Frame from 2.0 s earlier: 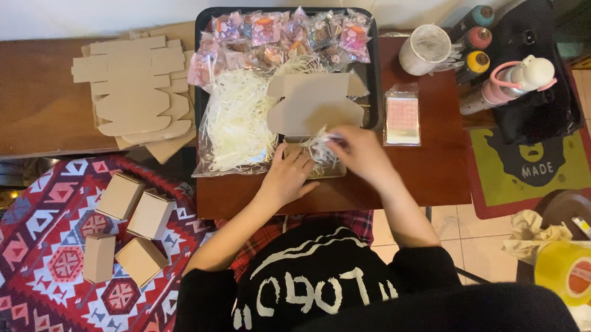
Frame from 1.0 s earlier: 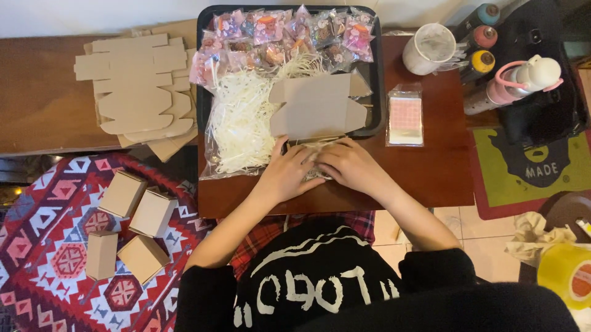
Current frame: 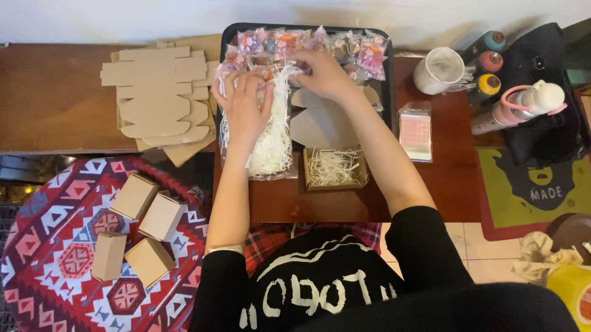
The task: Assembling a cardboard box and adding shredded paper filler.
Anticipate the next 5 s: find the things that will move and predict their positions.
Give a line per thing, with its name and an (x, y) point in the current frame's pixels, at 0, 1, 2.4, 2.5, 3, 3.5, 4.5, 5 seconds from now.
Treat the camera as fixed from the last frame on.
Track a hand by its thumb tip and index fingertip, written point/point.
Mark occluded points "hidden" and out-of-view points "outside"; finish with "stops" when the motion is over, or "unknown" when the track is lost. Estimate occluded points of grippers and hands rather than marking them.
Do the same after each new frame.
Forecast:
bunch of white shredded paper strips: (286, 76) (308, 56) (307, 58) (317, 56) (395, 90) (331, 173) (339, 165) (339, 165)
left hand: (272, 87)/(263, 84) (278, 100)/(266, 98) (281, 101)/(276, 93) (278, 101)/(274, 93) (273, 98)/(267, 90) (260, 96)/(252, 83) (257, 88)/(247, 81) (253, 91)/(247, 80)
right hand: (292, 79)/(288, 59) (317, 39)/(313, 36) (321, 37)/(319, 35) (334, 30)/(332, 27) (398, 62)/(393, 65) (329, 170)/(322, 166) (322, 107)/(326, 72) (328, 61)/(321, 53)

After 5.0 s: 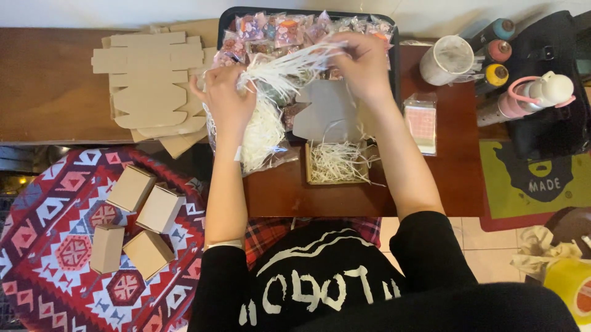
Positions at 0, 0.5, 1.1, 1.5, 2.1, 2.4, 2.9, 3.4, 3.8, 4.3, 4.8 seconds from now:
clear plastic bag of shredded paper: (256, 128) (255, 128) (254, 124) (258, 123) (257, 123) (259, 124) (259, 126) (257, 125) (258, 141) (253, 135) (257, 122)
left hand: (251, 83)/(244, 71) (241, 81)/(234, 72) (240, 76)/(228, 64) (257, 81)/(247, 66) (268, 91)/(258, 66) (276, 95)/(266, 62) (278, 94)/(261, 63) (281, 99)/(255, 70) (263, 103)/(238, 62) (216, 68)/(216, 69) (210, 86)/(209, 89)
right hand: (329, 52)/(322, 44) (341, 128)/(338, 126) (345, 161)/(327, 142) (266, 94)/(259, 54) (273, 101)/(262, 83) (267, 100)/(263, 91) (283, 93)/(276, 73) (281, 103)/(270, 88) (280, 107)/(271, 98) (273, 121)/(280, 110) (277, 88)/(281, 67)

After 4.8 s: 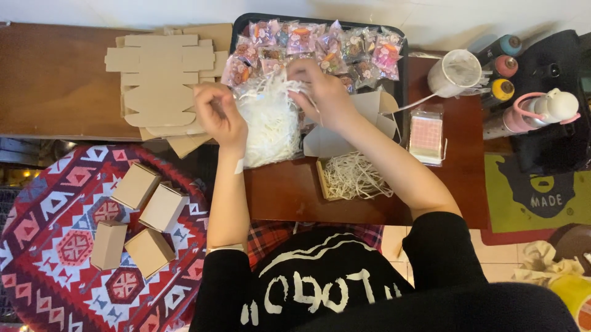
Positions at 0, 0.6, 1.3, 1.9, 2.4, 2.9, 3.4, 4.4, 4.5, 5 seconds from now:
clear plastic bag of shredded paper: (269, 125) (273, 126) (269, 127) (270, 128) (272, 127) (271, 139) (283, 139) stops
bunch of white shredded paper strips: (355, 175) (355, 175) (355, 175) (355, 175) (355, 175) (355, 175) (355, 175) (363, 166) stops
left hand: (226, 89)/(224, 92) (234, 100)/(228, 101) (226, 103)/(220, 103) (214, 99)/(211, 100) (215, 99)/(212, 99) (217, 108)/(215, 106) (234, 74)/(229, 75) (325, 171)/(327, 166) (317, 168)/(326, 156) (325, 167)/(330, 159)
right hand: (289, 94)/(294, 75) (303, 98)/(301, 80) (290, 113)/(286, 99) (295, 107)/(297, 94) (297, 97)/(292, 95) (285, 135)/(269, 108) (363, 126)/(360, 108) (377, 167)/(377, 159) (366, 178)/(368, 156) (358, 162)/(361, 154)

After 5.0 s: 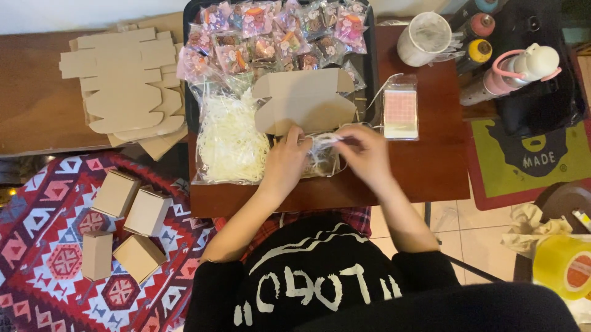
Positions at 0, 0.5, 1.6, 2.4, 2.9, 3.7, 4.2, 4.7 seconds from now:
open brown cardboard box: (306, 126) (304, 127) (302, 126) (299, 122) (297, 130) (293, 130) stops
bunch of white shredded paper strips: (321, 150) (309, 161) (318, 152) (295, 173) (290, 174) (307, 160) (304, 159) (297, 168)
left hand: (302, 151)/(305, 143) (309, 168)/(305, 144) (308, 163)/(299, 149) (329, 138)/(322, 130) (287, 141)/(289, 138) (290, 157)/(284, 156) (292, 155)/(289, 157) (293, 164)/(296, 148)
right hand: (334, 143)/(336, 134) (312, 164)/(305, 151) (348, 152)/(346, 146) (298, 166)/(299, 157) (293, 172)/(293, 164) (329, 153)/(332, 136) (294, 191)/(299, 169) (300, 173)/(299, 163)

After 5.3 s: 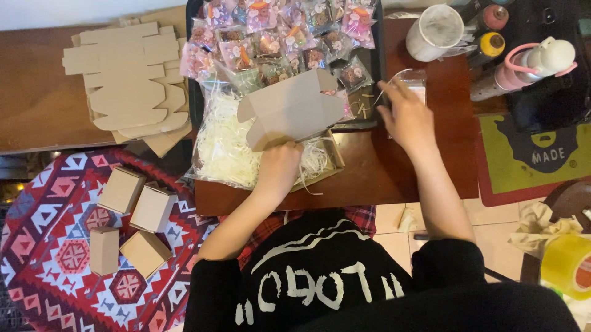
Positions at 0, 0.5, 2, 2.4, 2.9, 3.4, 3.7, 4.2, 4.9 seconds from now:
left hand: (288, 158)/(294, 154) (288, 154)/(293, 150) (287, 149)/(288, 142) (299, 168)/(302, 160) (298, 169)/(297, 161) (291, 170)/(286, 152) (297, 170)/(293, 150) (313, 160)/(315, 148) (301, 153)/(301, 128)
right hand: (387, 103)/(388, 80) (371, 117)/(367, 111) (338, 160)/(342, 140) (311, 168)/(308, 155) (322, 149)/(311, 139) (328, 158)/(320, 157) (342, 148)/(334, 138) (346, 135)/(351, 121) (327, 153)/(329, 149)

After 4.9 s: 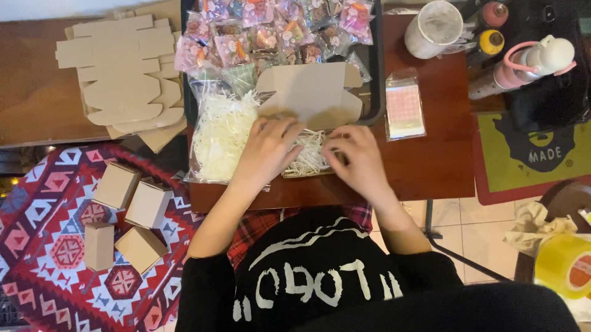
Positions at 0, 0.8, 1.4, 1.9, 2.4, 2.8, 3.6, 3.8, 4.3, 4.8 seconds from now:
open brown cardboard box: (307, 123) (308, 123) (315, 122) (312, 122) (312, 121) (312, 120) (316, 130) (317, 132) (329, 167) (329, 167)
clear plastic bag of shredded paper: (223, 135) (223, 135) (223, 135) (223, 135) (223, 135) (232, 136) (227, 133) (219, 121) (234, 123) (228, 129)
left hand: (301, 151)/(301, 125) (305, 167)/(306, 149) (306, 161)/(313, 141) (288, 159)/(295, 149) (266, 137)/(258, 112) (245, 127)/(191, 94) (223, 121)/(204, 95) (209, 115)/(185, 87) (228, 124)/(203, 100) (220, 121)/(198, 95)
right hand: (328, 150)/(329, 147) (322, 166)/(319, 160) (354, 141)/(342, 143) (317, 175)/(330, 166) (323, 160)/(323, 156) (319, 164)/(329, 161) (353, 138)/(351, 139) (346, 136)/(345, 135) (280, 132)/(282, 80) (322, 75)/(317, 66)

